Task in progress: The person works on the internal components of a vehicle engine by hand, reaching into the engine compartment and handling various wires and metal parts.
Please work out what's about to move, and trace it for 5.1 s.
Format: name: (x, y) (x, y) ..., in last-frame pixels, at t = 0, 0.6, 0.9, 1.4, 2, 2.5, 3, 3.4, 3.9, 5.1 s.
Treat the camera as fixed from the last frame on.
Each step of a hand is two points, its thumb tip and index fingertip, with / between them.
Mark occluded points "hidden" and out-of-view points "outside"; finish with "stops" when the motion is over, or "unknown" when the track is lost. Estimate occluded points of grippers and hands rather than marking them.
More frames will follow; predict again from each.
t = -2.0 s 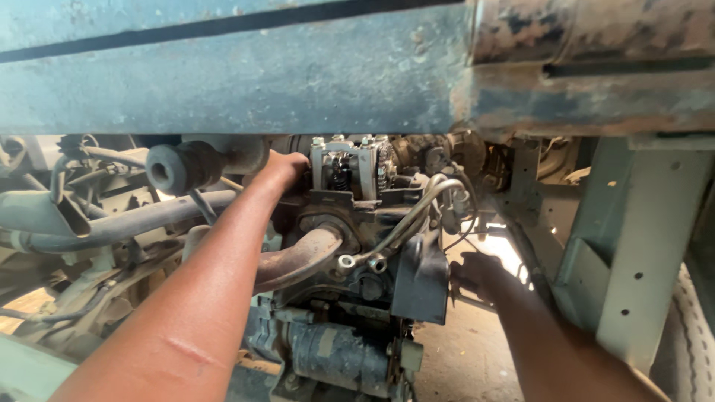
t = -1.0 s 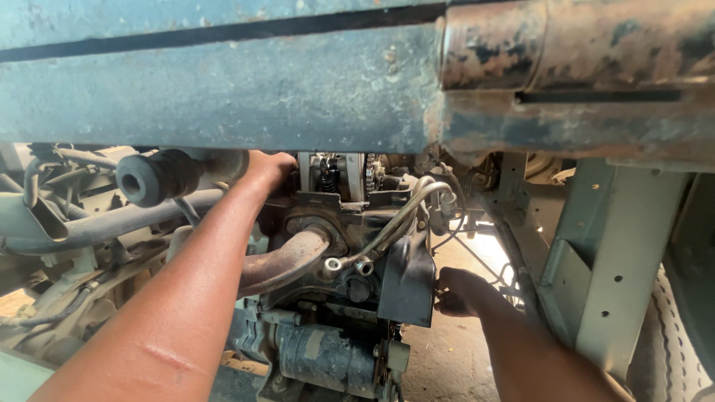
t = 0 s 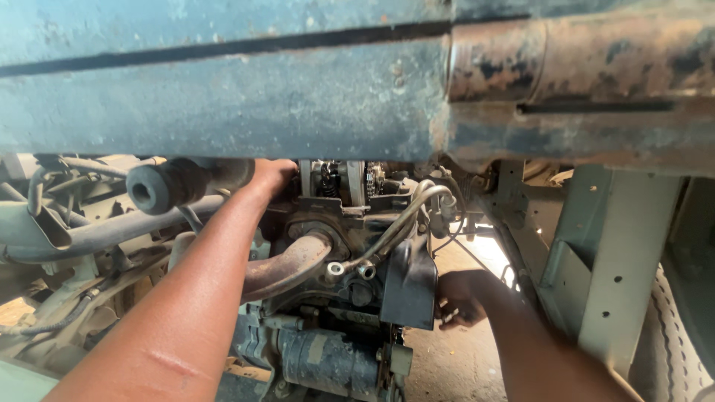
engine flywheel fan: (438, 296) (436, 289) (439, 280) (441, 283) (440, 290) (439, 290) (439, 292) (437, 297) (437, 281) (440, 291)
left hand: (296, 168)/(290, 160) (293, 166)/(280, 169) (296, 171)/(281, 172) (297, 170)/(282, 171) (298, 169)/(280, 172) (296, 167)/(283, 173) (296, 167)/(286, 170) (297, 167)/(283, 170) (294, 168)/(284, 155) (297, 168)/(284, 168)
right hand: (429, 306)/(436, 316) (437, 291)/(434, 298) (437, 266)/(441, 270) (437, 261)/(438, 268) (438, 279)/(438, 285) (438, 294)/(444, 296) (433, 299)/(443, 300) (433, 304)/(439, 313) (435, 249)/(432, 255) (437, 295)/(446, 296)

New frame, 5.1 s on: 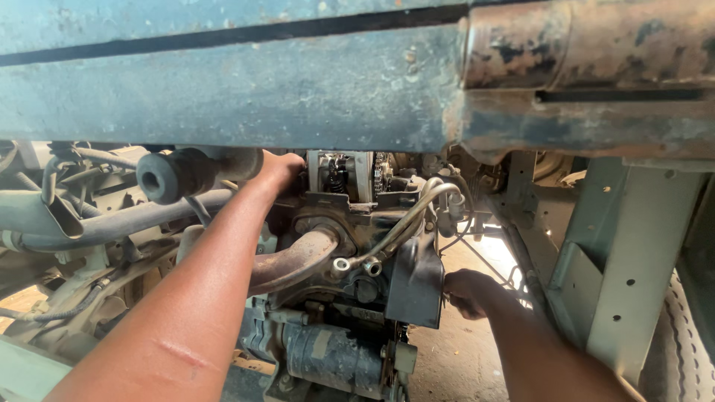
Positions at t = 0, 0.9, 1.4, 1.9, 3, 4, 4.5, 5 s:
left hand: (301, 162)/(289, 162) (301, 164)/(298, 154) (299, 162)/(289, 166) (301, 155)/(287, 149) (296, 163)/(287, 169) (305, 158)/(300, 149) (304, 161)/(287, 163) (301, 163)/(284, 170)
right hand: (440, 291)/(450, 292) (439, 261)/(443, 268) (443, 248)/(448, 252) (438, 255)/(447, 240) (441, 288)/(452, 294) (440, 248)/(443, 251) (439, 254)/(447, 271) (442, 269)/(436, 273)

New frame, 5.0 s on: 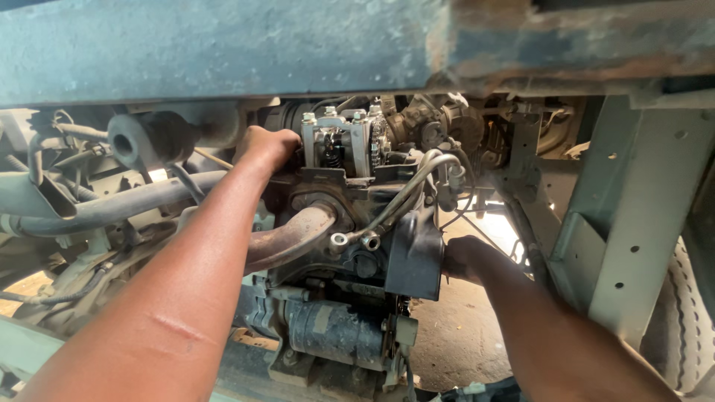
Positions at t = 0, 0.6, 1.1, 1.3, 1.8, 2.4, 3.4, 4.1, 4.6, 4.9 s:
left hand: (296, 140)/(279, 148) (299, 141)/(278, 147) (303, 143)/(288, 149) (301, 143)/(282, 149) (298, 136)/(284, 146) (298, 143)/(277, 151) (299, 144)/(281, 152) (299, 140)/(285, 141) (298, 139)/(287, 145) (296, 142)/(292, 139)
right hand: (445, 248)/(440, 253) (445, 268)/(452, 270) (448, 272)/(453, 273) (437, 270)/(442, 270) (438, 278)/(442, 289) (439, 231)/(446, 237) (441, 233)/(437, 241) (439, 273)/(449, 281) (440, 278)/(444, 289) (440, 260)/(442, 272)

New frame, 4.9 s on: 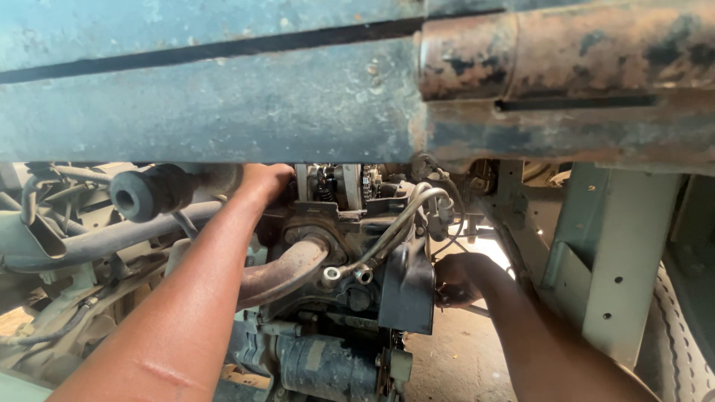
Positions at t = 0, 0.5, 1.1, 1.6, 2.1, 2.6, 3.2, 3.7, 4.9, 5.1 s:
left hand: (291, 167)/(287, 164) (294, 167)/(283, 157) (292, 168)/(278, 170) (293, 165)/(284, 161) (293, 169)/(286, 155) (292, 163)/(291, 153) (296, 152)/(295, 147) (293, 164)/(290, 157) (287, 154)/(282, 144) (292, 154)/(288, 144)
right hand: (434, 282)/(436, 294) (439, 280)/(439, 291) (438, 245)/(435, 256) (435, 262)/(428, 268) (431, 288)/(441, 295) (427, 291)/(440, 296) (435, 303)/(441, 308) (440, 265)/(445, 270) (434, 284)/(432, 288) (434, 287)/(431, 290)

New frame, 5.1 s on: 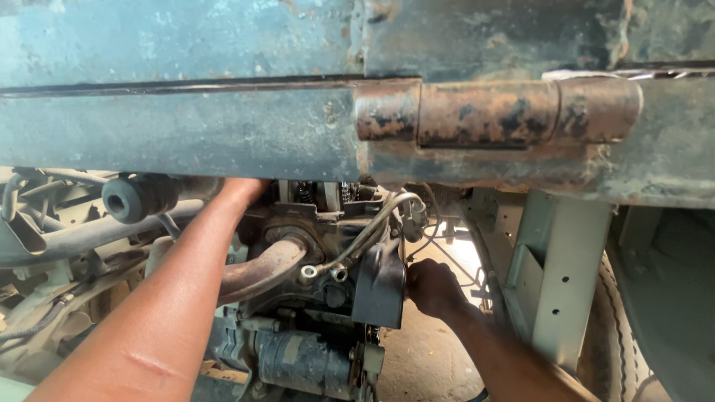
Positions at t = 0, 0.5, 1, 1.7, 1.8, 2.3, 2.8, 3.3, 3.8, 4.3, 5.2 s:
left hand: (275, 157)/(270, 148) (276, 162)/(271, 155) (277, 158)/(271, 151) (276, 161)/(273, 155) (277, 162)/(272, 155) (276, 163)/(276, 157) (277, 169)/(274, 163) (274, 174)/(260, 167) (276, 174)/(271, 167) stops

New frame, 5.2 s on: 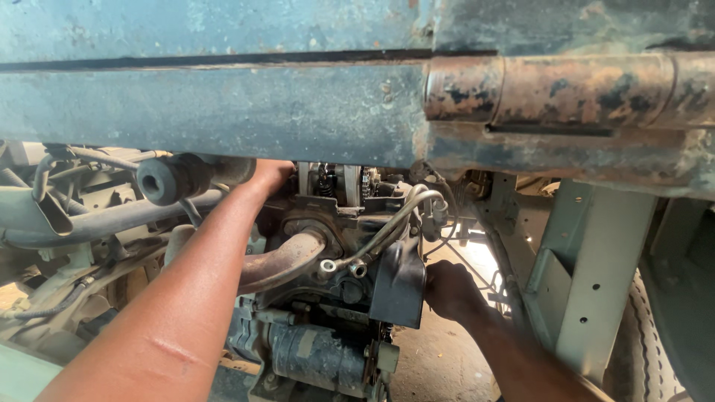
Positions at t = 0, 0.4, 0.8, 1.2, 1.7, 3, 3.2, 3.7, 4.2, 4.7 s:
left hand: (292, 163)/(290, 155) (296, 161)/(292, 153) (292, 161)/(288, 154) (292, 159)/(288, 153) (295, 159)/(285, 153) (293, 161)/(280, 158) (292, 162)/(280, 158) (291, 163)/(276, 161) (292, 165)/(275, 165) (294, 167)/(276, 168)

